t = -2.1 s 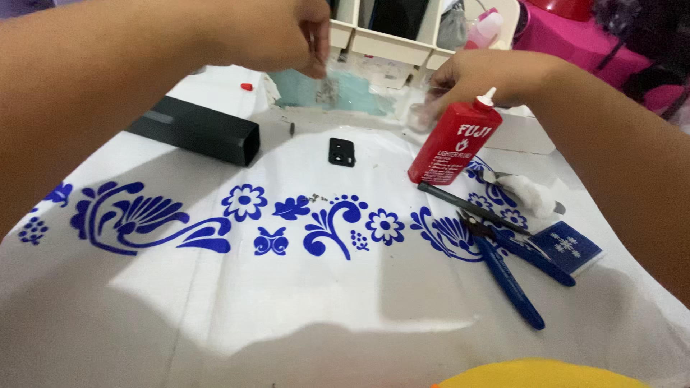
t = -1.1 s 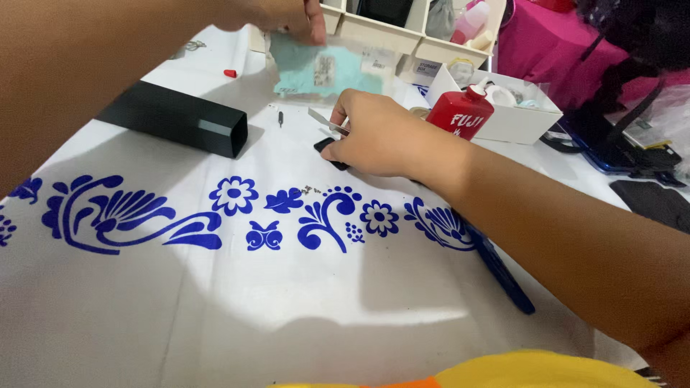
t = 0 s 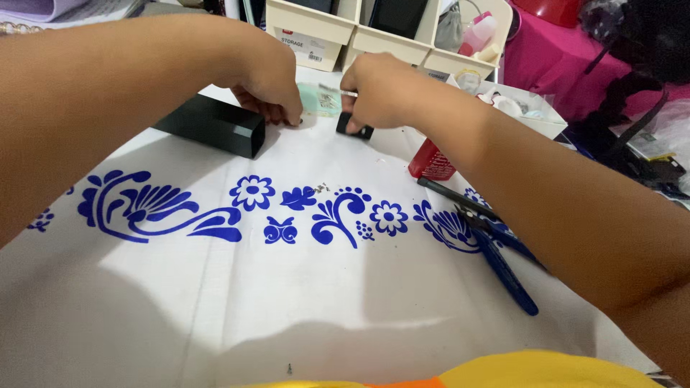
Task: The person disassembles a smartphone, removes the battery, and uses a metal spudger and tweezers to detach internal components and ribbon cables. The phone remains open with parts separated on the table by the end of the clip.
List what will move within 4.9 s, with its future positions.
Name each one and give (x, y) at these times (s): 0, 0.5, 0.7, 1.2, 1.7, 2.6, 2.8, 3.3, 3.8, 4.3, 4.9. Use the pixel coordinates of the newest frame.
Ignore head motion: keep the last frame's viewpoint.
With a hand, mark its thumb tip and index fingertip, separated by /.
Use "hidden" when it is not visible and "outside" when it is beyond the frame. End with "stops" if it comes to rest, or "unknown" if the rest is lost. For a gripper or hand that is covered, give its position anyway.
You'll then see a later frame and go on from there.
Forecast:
small black camera cover plate: (355, 127) (384, 142) (369, 122) (457, 64) (484, 100) (537, 167) (542, 162) (568, 166) (564, 157) (531, 149) (519, 154)
metal spudger: (339, 91) (368, 112) hidden hidden hidden (539, 153) (525, 151) (550, 160) (558, 151) (521, 151) (516, 191)
red lighter fluid bottle: (432, 161) (432, 161) (432, 161) (432, 161) (415, 137) (484, 143) (480, 138) (479, 142) (477, 140) stops
white cotton wad: (523, 190) (523, 190) (523, 190) (523, 190) (523, 190) (523, 190) (523, 190) (559, 200) (572, 210) hidden hidden
left hand: (294, 122)/(282, 118) (291, 117)/(282, 115) (285, 117)/(274, 112) (306, 69)/(303, 73) (302, 59)/(304, 73) (472, 158)/(459, 138) (466, 151)/(457, 135) (461, 158)/(451, 128) (253, 71)/(248, 53) (229, 52)/(210, 32) (208, 50)/(210, 26)
right hand: (352, 132)/(355, 111) (376, 144)/(379, 134) (367, 123)/(374, 109) (435, 48)/(440, 48) (387, 126)/(424, 113) (503, 127)/(500, 138) (499, 184)/(505, 165) (533, 188)/(542, 185) (533, 145)/(520, 137) (497, 144)/(487, 128) (483, 143)/(469, 124)

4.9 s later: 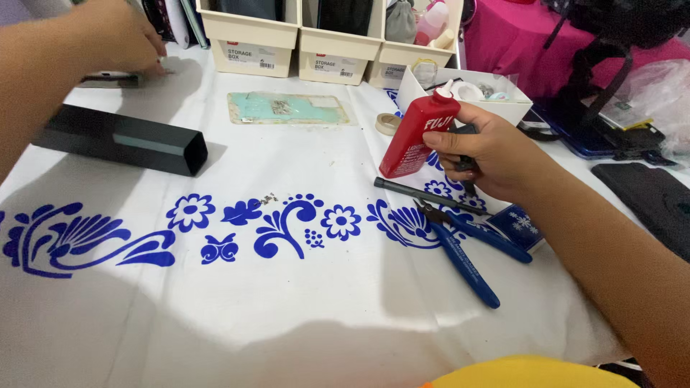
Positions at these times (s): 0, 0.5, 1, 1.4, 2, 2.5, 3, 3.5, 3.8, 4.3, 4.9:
small black camera cover plate: (466, 145) (467, 148) (463, 148) (465, 147) (475, 133) (481, 126) (481, 125) (484, 124) (480, 126) hidden hidden
metal spudger: (469, 183) (470, 185) (468, 186) (471, 187) (488, 181) (488, 179) (487, 179) (486, 178) (485, 179) (544, 148) (595, 122)
red lighter fluid bottle: (418, 135) (420, 135) (418, 136) (420, 138) (432, 142) (439, 135) (440, 138) (441, 137) (439, 138) (503, 95) (530, 127)
small red bottle cap: hidden (156, 63) hidden hidden hidden (440, 83) (561, 83) stops
left hand: (157, 75)/(157, 49) (153, 55)/(149, 44) (165, 58)/(150, 46) (360, 44)/(340, 46) (451, 82)/(452, 80) (461, 76)/(466, 46) (463, 55)/(444, 55) (468, 69)/(454, 46) (469, 77)/(454, 47) (428, 57)/(416, 54) (279, 150)/(264, 129)
right hand: (429, 139)/(416, 120) (430, 140)/(419, 124) (426, 144)/(416, 127) (426, 146)/(418, 126) (433, 149)/(430, 129) (437, 136)/(436, 126) (440, 133)/(435, 126) (445, 132)/(439, 122) (440, 137)/(439, 131) (507, 96)/(515, 90) (580, 97)/(587, 111)

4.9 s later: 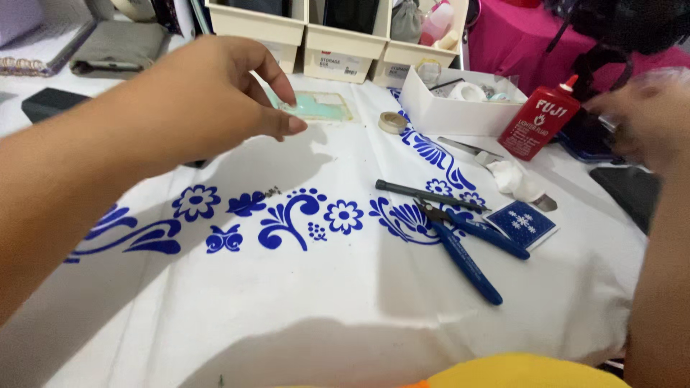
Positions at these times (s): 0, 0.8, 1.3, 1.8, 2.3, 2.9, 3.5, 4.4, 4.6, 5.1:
small black camera cover plate: hidden hidden hidden hidden hidden hidden hidden (544, 184) (556, 197) (587, 229)
metal spudger: (606, 123) hidden hidden hidden hidden hidden hidden hidden hidden (552, 223)
blue-handled cutting pliers: (466, 237) (467, 246) (569, 195) (592, 226) stops
gray precision screwdriver: (430, 196) (422, 201) (539, 147) (567, 196) stops
white cotton wad: (514, 180) (514, 180) (514, 180) (514, 180) (549, 179) (500, 152) (592, 224) (545, 219) (555, 202) (588, 263)
blue playing card: (521, 224) (521, 224) (521, 224) (521, 224) (521, 224) (521, 224) (521, 224) (517, 213) (523, 207) (572, 290)
metal tweezers: (466, 148) (466, 148) (466, 148) (466, 148) (466, 148) (463, 146) (551, 184) stops
left hand: (293, 132)/(279, 112) (272, 132)/(264, 130) (272, 136)/(268, 139) (277, 139)/(269, 140) (276, 146)/(270, 147) (277, 152)/(270, 151) (276, 155)/(268, 150) (279, 154)/(274, 149) (279, 156)/(273, 150) (278, 158)/(271, 156)
right hand: (592, 97)/(598, 112) (450, 232)/(456, 220) (567, 167)/(576, 171) (568, 175)/(588, 169) (540, 182)/(556, 164) (488, 156)/(484, 141) (553, 215)/(534, 178) (526, 231)/(517, 188) (536, 202)/(540, 180) (576, 275)/(581, 254)

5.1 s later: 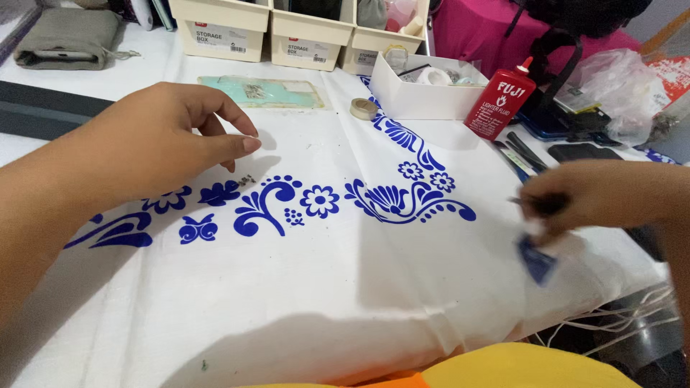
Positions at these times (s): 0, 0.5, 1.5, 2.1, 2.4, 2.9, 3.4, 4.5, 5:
small black camera cover plate: (548, 204) (537, 144) (404, 144) (421, 185) (456, 136) (365, 103) (326, 122) (338, 124) (337, 140)
metal spudger: (517, 200) hidden hidden hidden (421, 130) hidden hidden (313, 119) (302, 115)
white cotton wad: (550, 235) (525, 178) (399, 178) (416, 210) (448, 181) (351, 140) (325, 162) (341, 166) (310, 156)
blue playing card: (536, 260) (510, 196) (378, 193) (410, 236) (416, 198) (326, 138) (301, 162) (314, 174) (295, 164)
left hand: (249, 149)/(242, 147) (237, 143)/(231, 140) (228, 130)/(223, 130) (226, 127)/(219, 127) (223, 130)/(217, 128) (213, 122)/(211, 109) (210, 116)/(208, 107) (244, 187)/(233, 184) (232, 199)/(219, 190)
right hand: (540, 246)/(544, 227) (500, 195)/(495, 172) (383, 179)/(384, 160) (412, 221)/(413, 209) (428, 189)/(440, 176) (330, 132)/(349, 123) (302, 156)/(328, 142) (324, 155)/(352, 152) (314, 141)/(314, 147)

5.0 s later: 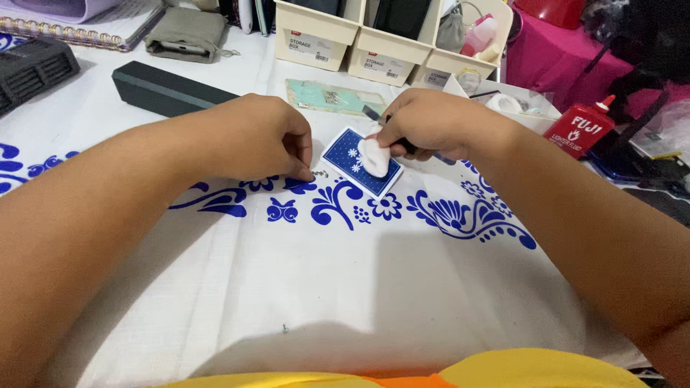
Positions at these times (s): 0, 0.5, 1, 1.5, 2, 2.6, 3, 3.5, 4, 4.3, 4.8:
small black camera cover plate: (405, 144) (423, 132) (403, 124) (455, 88) (419, 64) (419, 72) (412, 72) (454, 74) (492, 123) (503, 129) (497, 145)
metal spudger: (377, 116) (387, 103) (375, 122) (436, 84) (401, 55) (397, 66) (393, 66) (436, 66) (477, 117) (488, 123) (510, 104)
white cotton wad: (374, 156) (395, 152) (396, 170) (448, 126) (405, 99) (401, 109) (397, 107) (435, 111) (481, 148) stops
blue playing card: (361, 162) (377, 157) (371, 177) (424, 138) (381, 99) (378, 111) (374, 107) (409, 108) (463, 152) (472, 158) (472, 156)
pile of tiny screws: (320, 175) (315, 170) (310, 166) (305, 162) stops
left hand: (309, 182)/(299, 173) (331, 189)/(316, 170) (299, 169)/(297, 162) (308, 185)/(304, 158) (313, 167)/(298, 158) (321, 124)/(299, 124) (326, 117)/(299, 124) (303, 122)/(312, 86) (308, 125)/(307, 94) (313, 118)/(308, 88) (313, 36)/(335, 79)
right hand: (384, 142)/(382, 148) (393, 135)/(399, 144) (382, 152)/(390, 154) (435, 120)/(444, 111) (391, 90)/(399, 80) (387, 104)/(395, 101) (381, 101)/(394, 92) (429, 99)/(442, 101) (468, 144)/(485, 127) (476, 148)/(492, 135) (499, 117)/(501, 128)

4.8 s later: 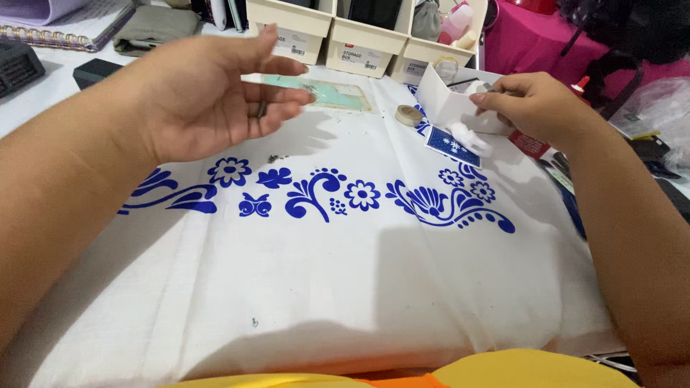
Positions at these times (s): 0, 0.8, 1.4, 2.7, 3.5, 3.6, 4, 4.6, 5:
small black camera cover plate: (478, 132) (467, 163) hidden hidden hidden hidden hidden (430, 153) hidden
metal spudger: (487, 89) (458, 100) (425, 111) (363, 138) outside outside (118, 31) (334, 82) (348, 126)
black smartphone: hidden hidden hidden (150, 198) (67, 222) (70, 217) (92, 212) (235, 181) (262, 200)
small screwdriver bit: (262, 109) (335, 123) (392, 134) hidden hidden hidden hidden (5, 138) (5, 138)
left hand: (272, 24)/(303, 69) (349, 130)/(343, 90) (410, 173)/(425, 53) (179, 252)/(124, 174) (98, 287)/(34, 147) (95, 286)/(36, 158) (125, 166)/(76, 109) (282, 126)/(234, 114) (318, 167)/(228, 121)
right hand: (477, 103)/(480, 114) (473, 147)/(470, 139) (402, 137)/(390, 142) (359, 180)/(346, 179) (5, 132)/(11, 120) (14, 135)/(20, 123) (131, 20)/(112, 12) (368, 107)/(350, 81) (376, 144)/(366, 127)

